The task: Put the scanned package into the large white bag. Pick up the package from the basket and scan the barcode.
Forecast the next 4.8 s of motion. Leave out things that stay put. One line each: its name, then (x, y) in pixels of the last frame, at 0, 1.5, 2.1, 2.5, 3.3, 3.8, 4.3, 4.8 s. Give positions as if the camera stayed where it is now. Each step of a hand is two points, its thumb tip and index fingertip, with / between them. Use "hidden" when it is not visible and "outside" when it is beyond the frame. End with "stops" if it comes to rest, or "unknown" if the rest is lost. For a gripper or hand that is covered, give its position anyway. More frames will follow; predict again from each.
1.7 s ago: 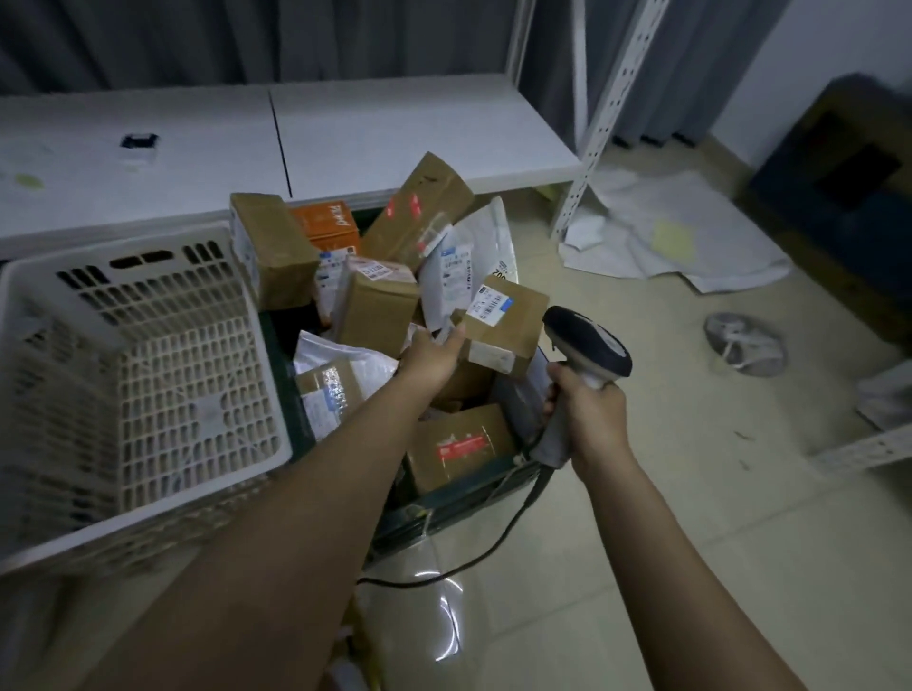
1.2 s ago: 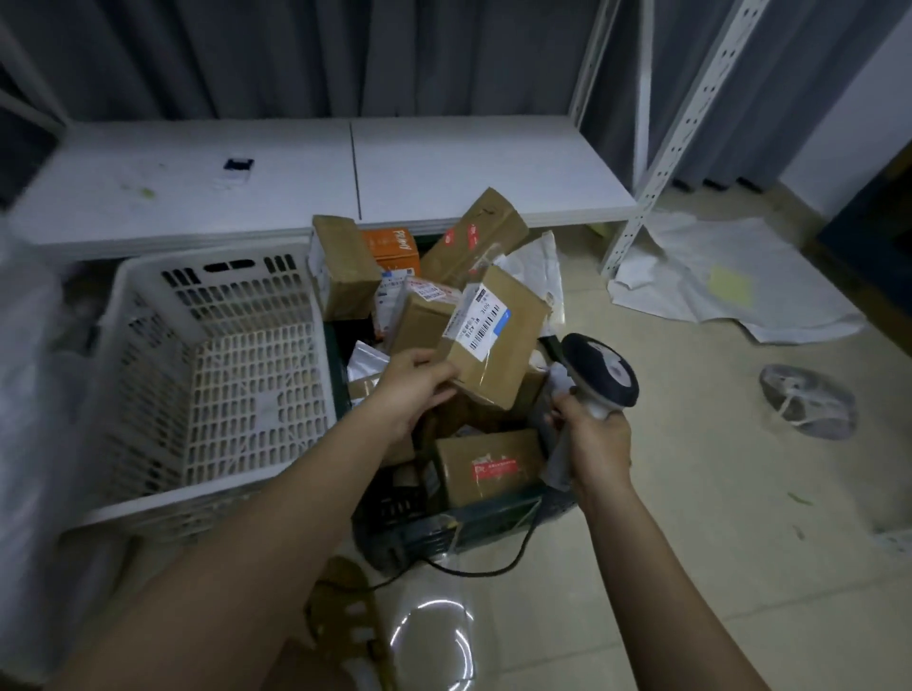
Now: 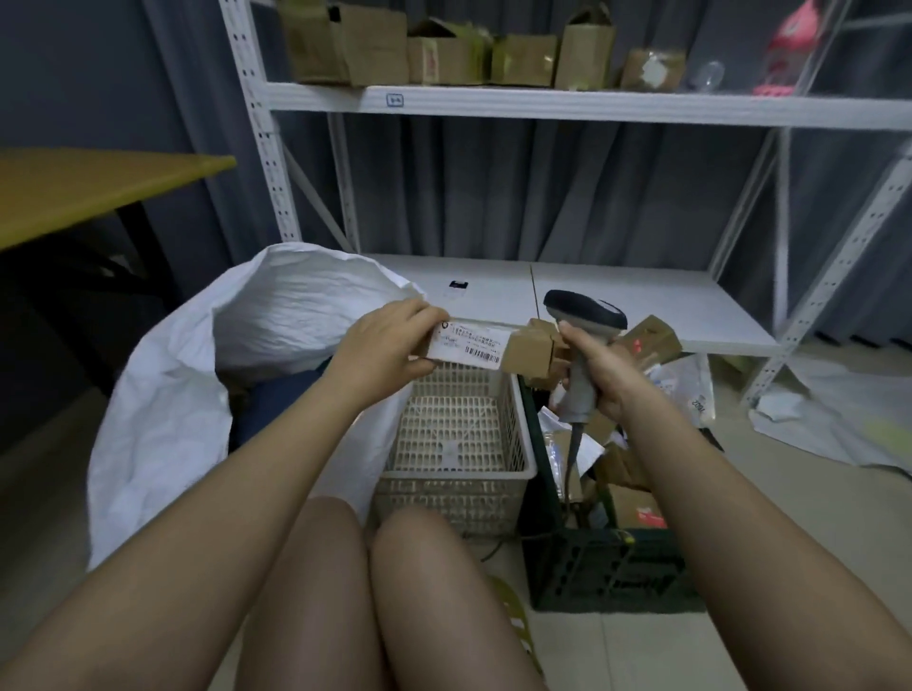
handheld barcode scanner: (584, 335) (491, 346) (550, 386) (676, 479) (731, 491) (724, 466) (629, 450) (609, 450)
flat brown box with blue-white label: (492, 346) (313, 303) (308, 347) (316, 354) stops
small brown box with two white labels: (668, 453) (668, 453) (668, 453) (668, 453) (668, 453) (665, 447) (556, 453) (543, 460)
left hand: (432, 360)/(441, 320) (287, 338)/(257, 327) (360, 340)/(359, 315) (561, 375)/(559, 352) (664, 474)/(642, 444) (678, 456)/(654, 418) (562, 496)/(581, 443) (518, 429)/(506, 436)
right hand: (555, 327)/(553, 337) (462, 359)/(475, 369) (526, 395)/(535, 406) (648, 485)/(656, 494) (710, 493)/(713, 501) (701, 466)/(702, 474) (604, 434)/(622, 449) (578, 446)/(599, 452)

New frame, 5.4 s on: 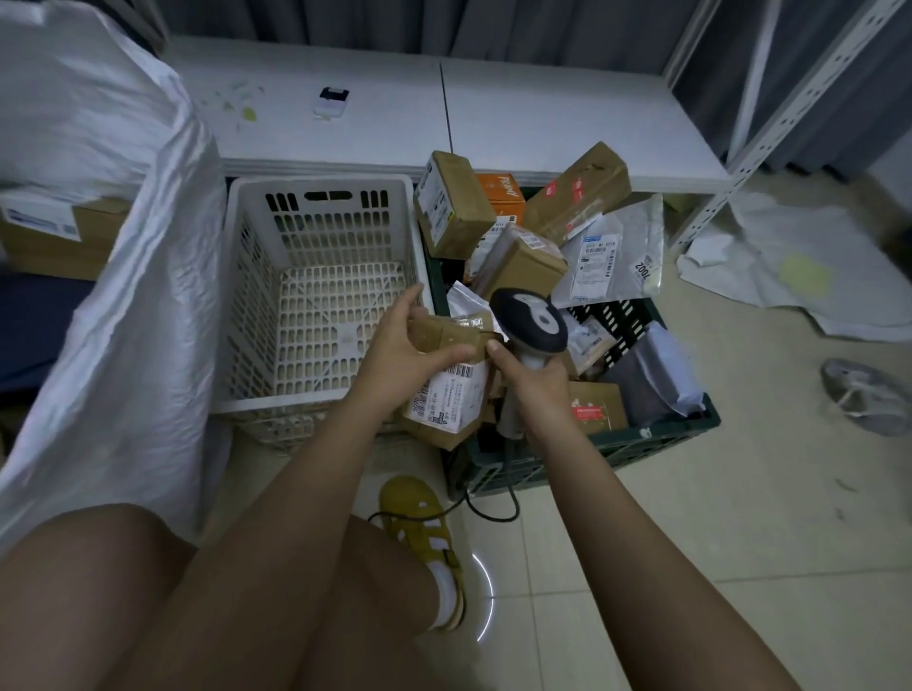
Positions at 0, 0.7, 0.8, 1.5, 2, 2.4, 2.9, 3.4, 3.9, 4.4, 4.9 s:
handheld barcode scanner: (529, 339) (531, 352) (539, 352) (534, 404) (541, 379) (377, 226) (327, 225) (573, 354) (728, 430) (681, 405) (664, 396)
small brown box with two white labels: (449, 382) (462, 359) (466, 348) (462, 353) (445, 324) (130, 141) (16, 293) outside stops
brown and green printed box: (594, 407) (594, 407) (594, 407) (594, 407) (594, 407) (594, 407) (594, 407) (594, 407) (594, 407) (579, 400) (573, 392)
left hand: (472, 346)/(421, 284) (442, 371)/(443, 373) (438, 366)/(431, 358) (438, 361)/(426, 331) (420, 344)/(403, 317) (21, 209)/outside outside (309, 231)/(318, 193) (587, 372)/(568, 354) (542, 395)/(538, 361) (548, 416)/(538, 358)
right hand: (491, 346)/(510, 338) (490, 356)/(509, 353) (500, 355)/(519, 352) (523, 439)/(530, 426) (515, 415)/(527, 387) (346, 275)/(385, 210) (302, 258)/(328, 214) (553, 364)/(566, 343) (703, 433)/(708, 430) (662, 405)/(663, 410) (643, 401)/(649, 402)

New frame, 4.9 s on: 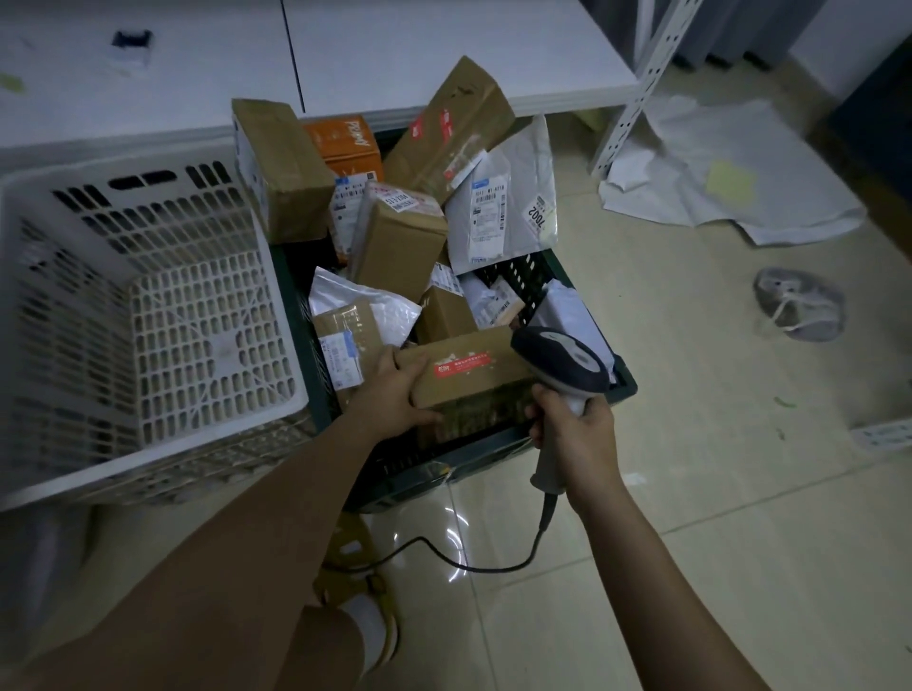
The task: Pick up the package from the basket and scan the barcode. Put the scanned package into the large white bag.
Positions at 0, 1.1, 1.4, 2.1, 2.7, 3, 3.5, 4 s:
handheld barcode scanner: (561, 378) (368, 386) (339, 387) (409, 394) (429, 347) (434, 359) (430, 392) (345, 480)
brown and green printed box: (467, 382) (269, 397) (249, 399) (313, 380) (322, 407) (331, 408) (299, 369) (314, 370)
left hand: (443, 415)/(426, 345) (208, 421)/(198, 398) (241, 437)/(200, 399) (216, 405)/(215, 363) (239, 420)/(240, 390) (209, 393)/(208, 402) (181, 419)/(165, 346) (198, 425)/(183, 351)
right hand: (537, 388)/(546, 386) (305, 425)/(370, 376) (286, 419)/(337, 379) (350, 432)/(399, 389) (370, 378)/(427, 342) (385, 384)/(436, 353) (392, 432)/(412, 400) (345, 522)/(369, 487)

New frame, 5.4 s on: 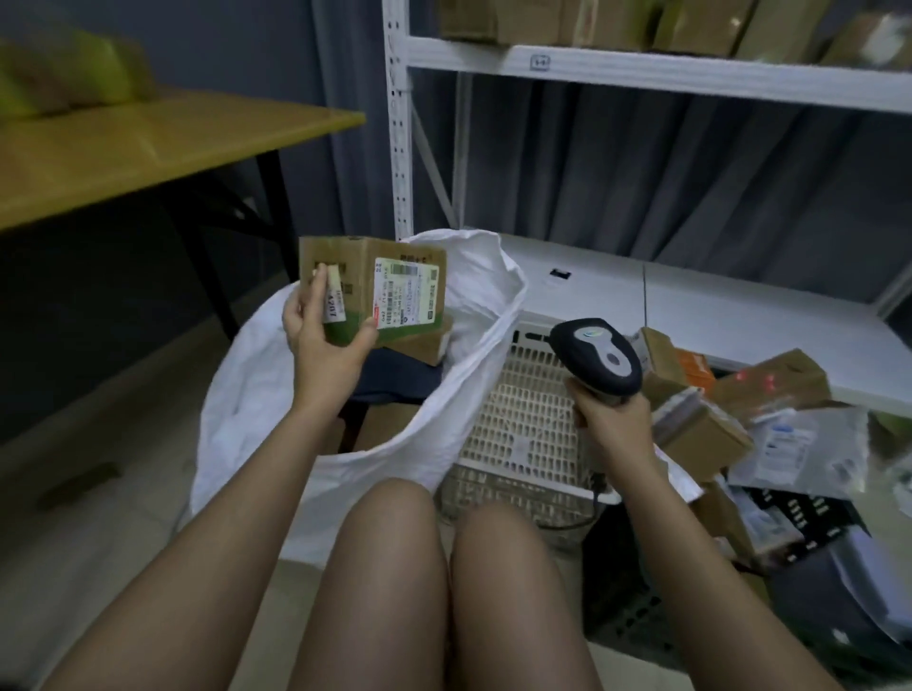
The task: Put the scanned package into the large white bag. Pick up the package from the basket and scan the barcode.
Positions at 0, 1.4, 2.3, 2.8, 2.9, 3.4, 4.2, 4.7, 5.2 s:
handheld barcode scanner: (597, 370) (782, 485) (797, 512) (828, 529) (829, 534) (734, 542) (731, 513) (729, 512) (742, 524)
brown and green printed box: (373, 291) (467, 375) stops
narrow taped brown box: hidden (628, 536) (636, 579) (688, 565) (703, 538) (631, 536) (639, 521) (628, 517) (622, 477)
left hand: (369, 320)/(320, 267) (675, 491)/(660, 446) (678, 546)/(670, 511) (730, 535)/(709, 490) (735, 517)/(713, 462) (651, 552)/(649, 481) (644, 480)/(611, 485) (632, 535)/(619, 473) (615, 467)/(600, 443)
right hand: (573, 385)/(583, 390) (755, 481)/(761, 490) (766, 507)/(773, 517) (792, 521)/(800, 529) (793, 525)/(798, 532) (690, 527)/(728, 539) (692, 508)/(724, 511) (687, 505)/(715, 511) (716, 541)/(720, 533)

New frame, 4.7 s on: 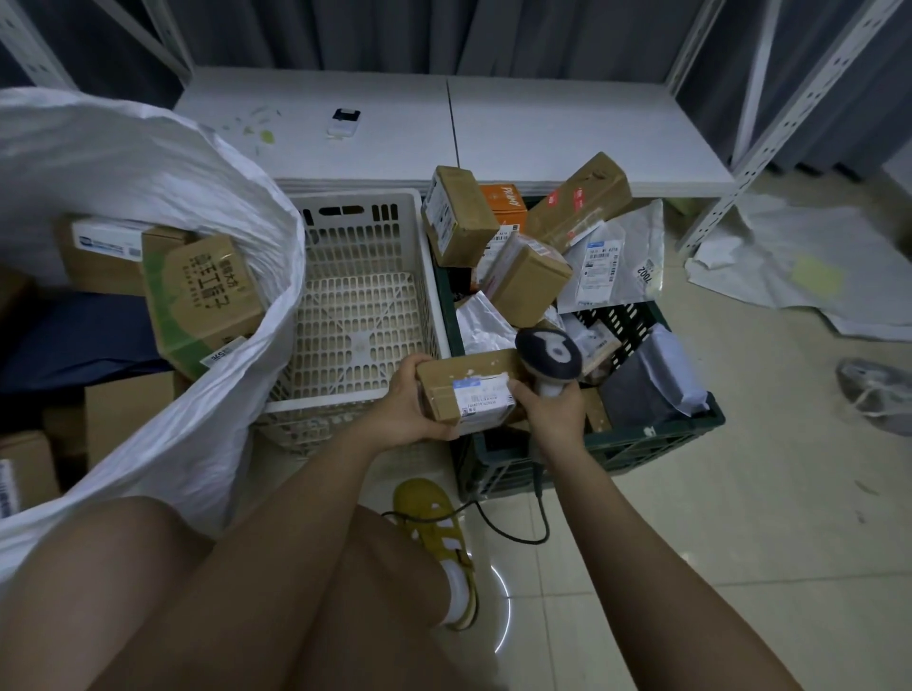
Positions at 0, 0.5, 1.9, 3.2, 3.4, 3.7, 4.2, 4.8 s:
handheld barcode scanner: (549, 366) (557, 384) (354, 307) (573, 259) (561, 234) (496, 175) (523, 212) (492, 218)
narrow taped brown box: (472, 389) (457, 351) (207, 234) (112, 314) stops
brown box with large shipping label: (459, 217) (459, 217) (459, 217) (460, 213) (460, 217) (455, 222) (463, 231) (396, 319)
left hand: (458, 430)/(436, 364) (426, 361)/(405, 338) (91, 293)/(19, 273) (461, 202)/(442, 215) (462, 201)/(450, 225) (448, 221)/(434, 221) (444, 233)/(439, 227) (351, 297)/(377, 238)
right hand: (508, 375)/(538, 367) (535, 410)/(538, 400) (354, 344)/(366, 293) (560, 261)/(569, 257) (542, 234)/(559, 233) (457, 191)/(503, 180) (489, 221)/(513, 210) (438, 276)/(479, 222)

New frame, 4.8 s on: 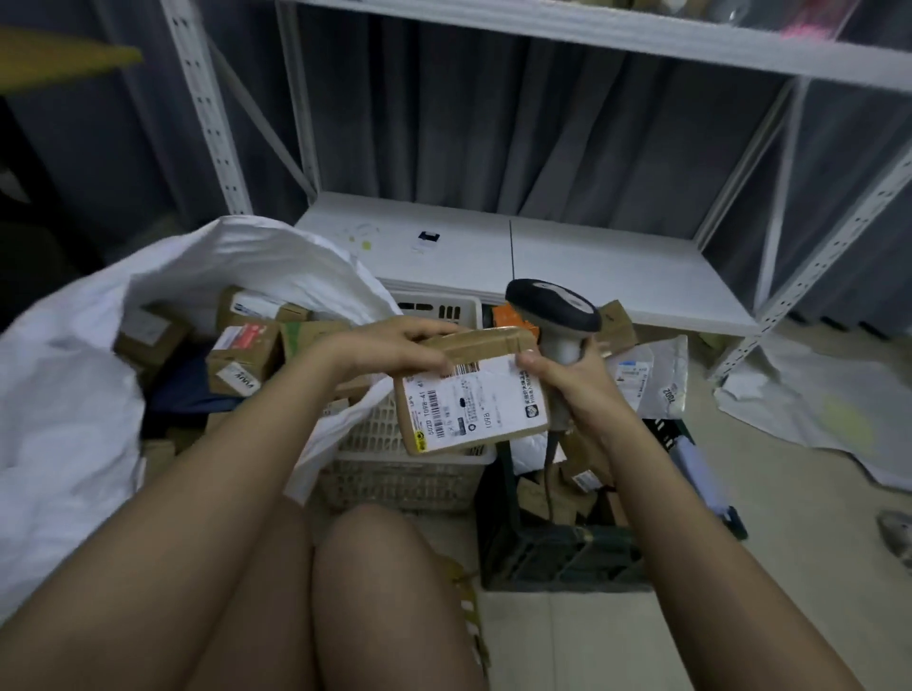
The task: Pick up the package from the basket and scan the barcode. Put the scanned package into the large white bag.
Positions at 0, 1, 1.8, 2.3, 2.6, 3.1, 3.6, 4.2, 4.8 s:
handheld barcode scanner: (556, 328) (473, 270) (423, 313) (418, 313) (409, 326) (374, 279) (366, 290) (650, 379) (578, 327)
brown box with large shipping label: (470, 390) (299, 285) (308, 299) (165, 312) (229, 293) (199, 317) (190, 322) (190, 322) hidden
orange box: (510, 316) (510, 316) (510, 316) (510, 316) (510, 316) (510, 316) (510, 316) (510, 316) (520, 332)
large white woven bag: (171, 399) (171, 399) (171, 399) (171, 399) (175, 411) (175, 369) (135, 403) (218, 389) hidden
left hand: (454, 367)/(475, 331) (306, 318)/(221, 230) (307, 333)/(232, 248) (191, 324)/(91, 256) (231, 346)/(211, 272) (217, 367)/(228, 312) (238, 341)/(246, 318) (497, 345)/(495, 326) (521, 331)/(507, 326)
right hand: (514, 361)/(545, 329) (439, 294)/(462, 281) (388, 361)/(411, 356) (392, 336)/(408, 334) (382, 345)/(412, 335) (353, 308)/(363, 288) (339, 310)/(360, 301) (615, 391)/(628, 386) (560, 328)/(564, 329)

